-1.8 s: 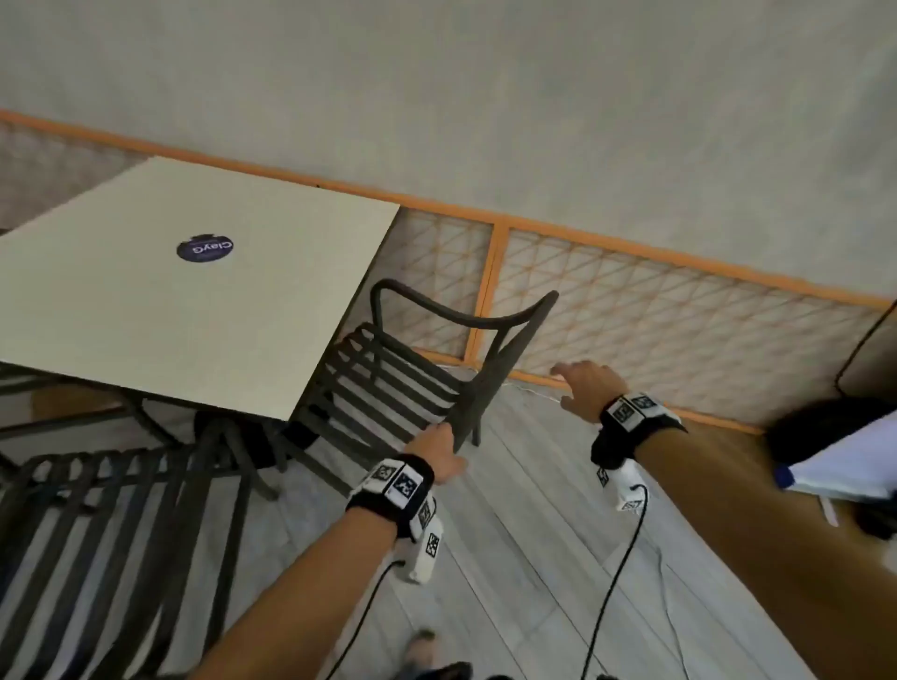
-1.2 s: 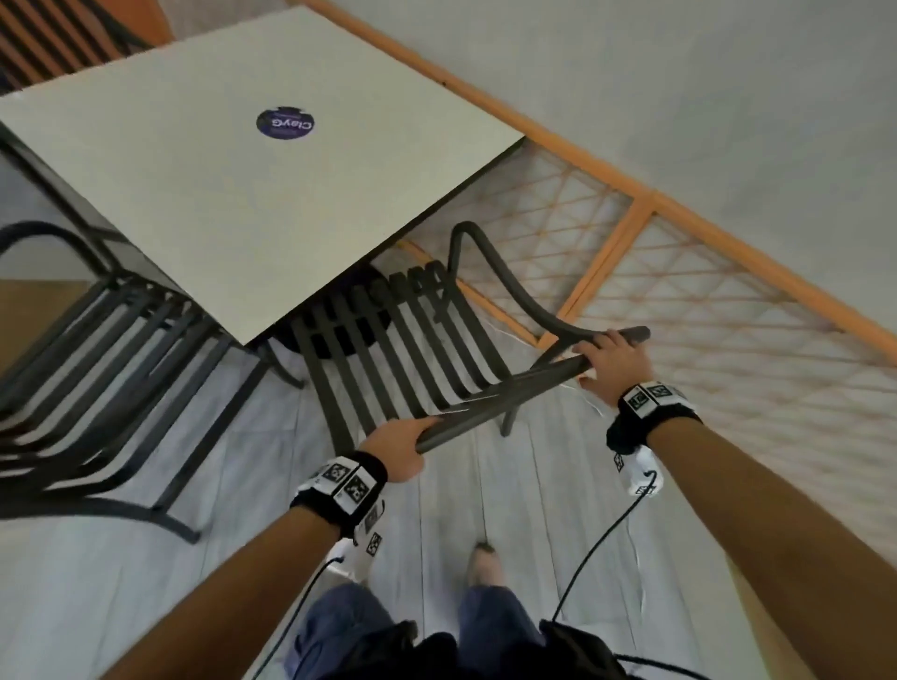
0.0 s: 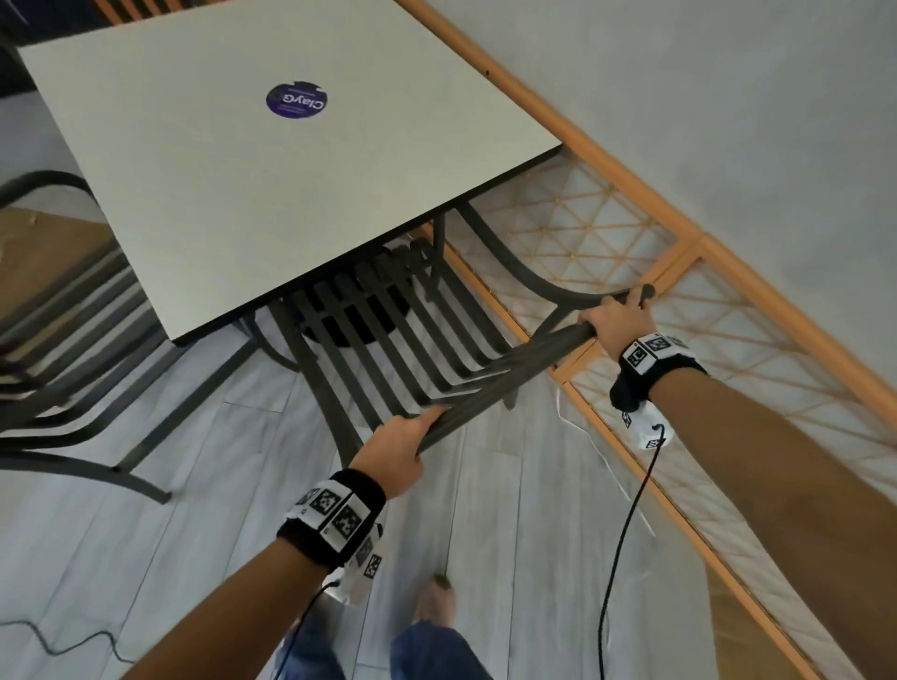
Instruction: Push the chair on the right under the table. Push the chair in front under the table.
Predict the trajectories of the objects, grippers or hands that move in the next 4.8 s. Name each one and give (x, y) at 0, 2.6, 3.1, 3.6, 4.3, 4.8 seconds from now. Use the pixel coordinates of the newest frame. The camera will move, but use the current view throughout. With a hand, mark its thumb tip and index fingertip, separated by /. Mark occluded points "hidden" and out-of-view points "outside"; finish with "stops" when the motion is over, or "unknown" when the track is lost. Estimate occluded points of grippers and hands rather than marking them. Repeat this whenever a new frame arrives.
dark slatted armchair: (442, 336) (354, 353) stops
dark slatted armchair: (77, 358) (77, 358) (61, 345) (83, 351) (71, 349) (113, 327)

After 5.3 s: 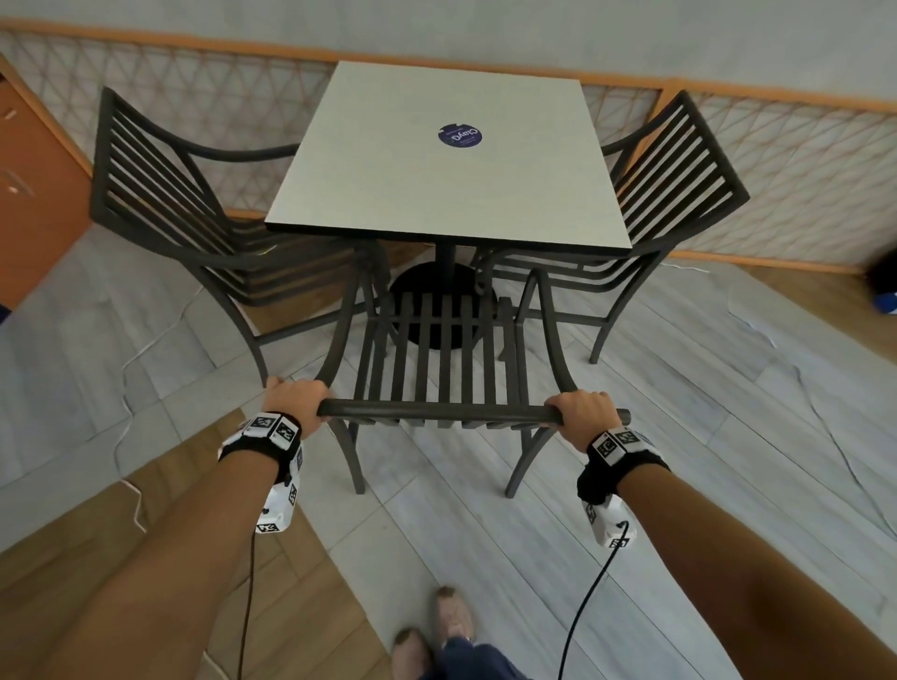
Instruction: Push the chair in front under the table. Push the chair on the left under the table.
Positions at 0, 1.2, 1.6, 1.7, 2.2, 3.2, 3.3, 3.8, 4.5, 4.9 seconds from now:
dark slatted armchair: (443, 372) (318, 289) stops
dark slatted armchair: (231, 231) (231, 231) (231, 231) (231, 231) (231, 231) (214, 187) (216, 183) (242, 166) (259, 155) (251, 148)
right hand: (556, 414)/(550, 418) (329, 613)/(321, 509) (247, 458)/(272, 416) unknown

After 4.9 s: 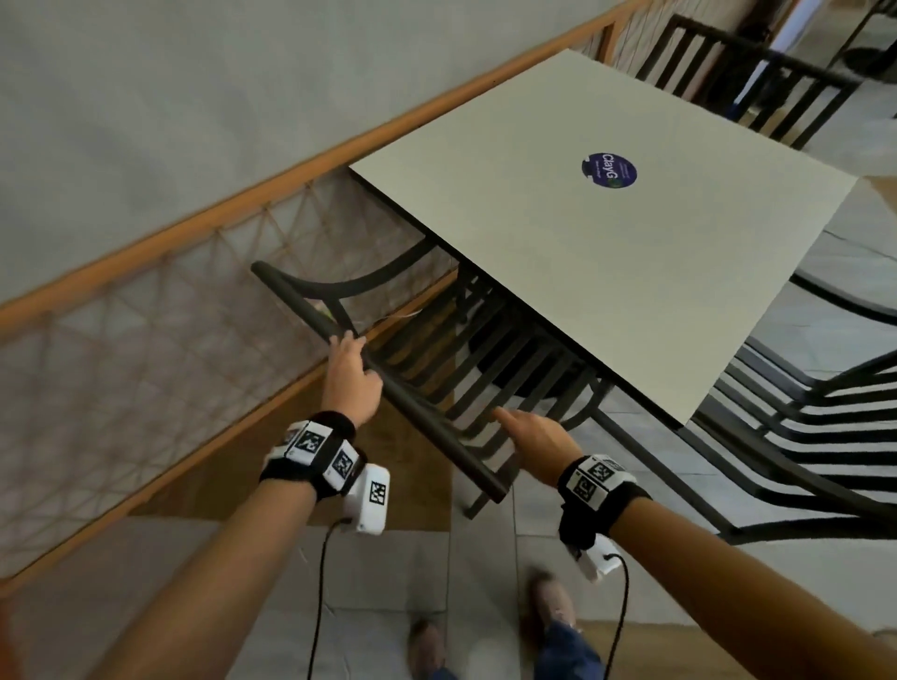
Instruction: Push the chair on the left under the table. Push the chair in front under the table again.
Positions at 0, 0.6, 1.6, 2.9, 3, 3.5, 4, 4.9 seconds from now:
dark slatted armchair: (806, 428) (806, 428) (806, 428) (806, 428) (806, 428) (816, 414) (801, 434) (779, 443)
dark slatted armchair: (442, 358) (441, 373) (453, 371) (482, 383) stops
left hand: (369, 369)/(362, 332) (426, 401)/(367, 349) (444, 412)/(380, 358) (896, 429)/outside (895, 413)/(882, 400) (778, 433)/(746, 459) (755, 443)/(771, 460) (756, 457)/(764, 479)
right hand: (502, 439)/(485, 413) (541, 436)/(533, 438) (547, 433)/(531, 427) outside outside outside/(892, 304) (867, 320)/(861, 313) (861, 330)/(859, 324)

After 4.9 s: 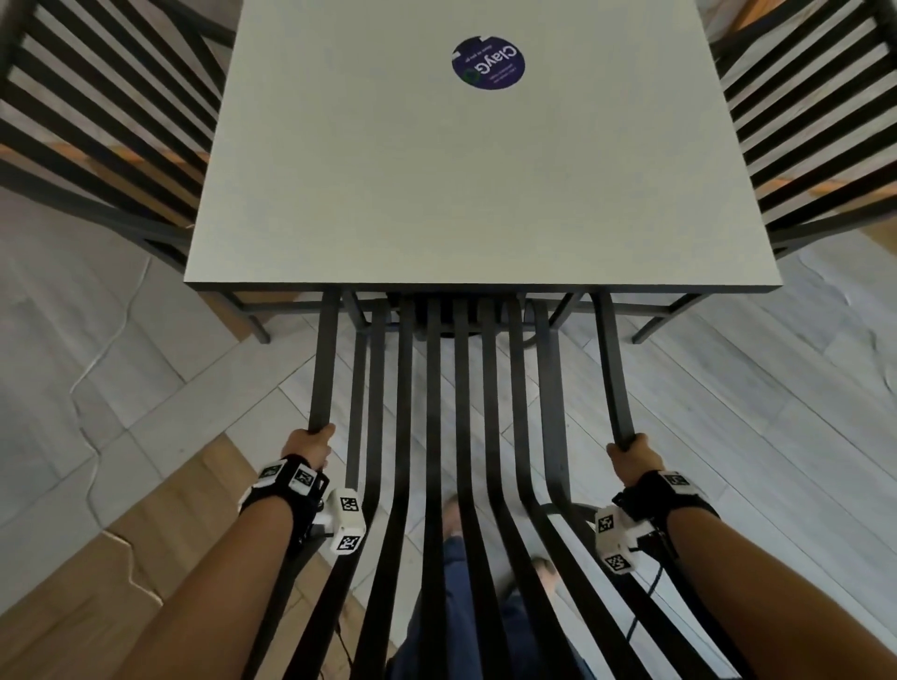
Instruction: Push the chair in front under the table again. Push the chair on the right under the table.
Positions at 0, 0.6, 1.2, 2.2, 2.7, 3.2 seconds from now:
dark slatted armchair: (816, 147) (816, 147) (816, 147) (811, 131) (802, 121) (804, 122)
dark slatted armchair: (462, 484) (456, 429) stops
left hand: (334, 423)/(329, 448) (398, 445)/(394, 453) outside (776, 243)/(746, 226) (774, 236)/(752, 232) (773, 241)/(749, 237)
right hand: (610, 448)/(628, 449) (661, 450)/(666, 432) outside outside outside outside

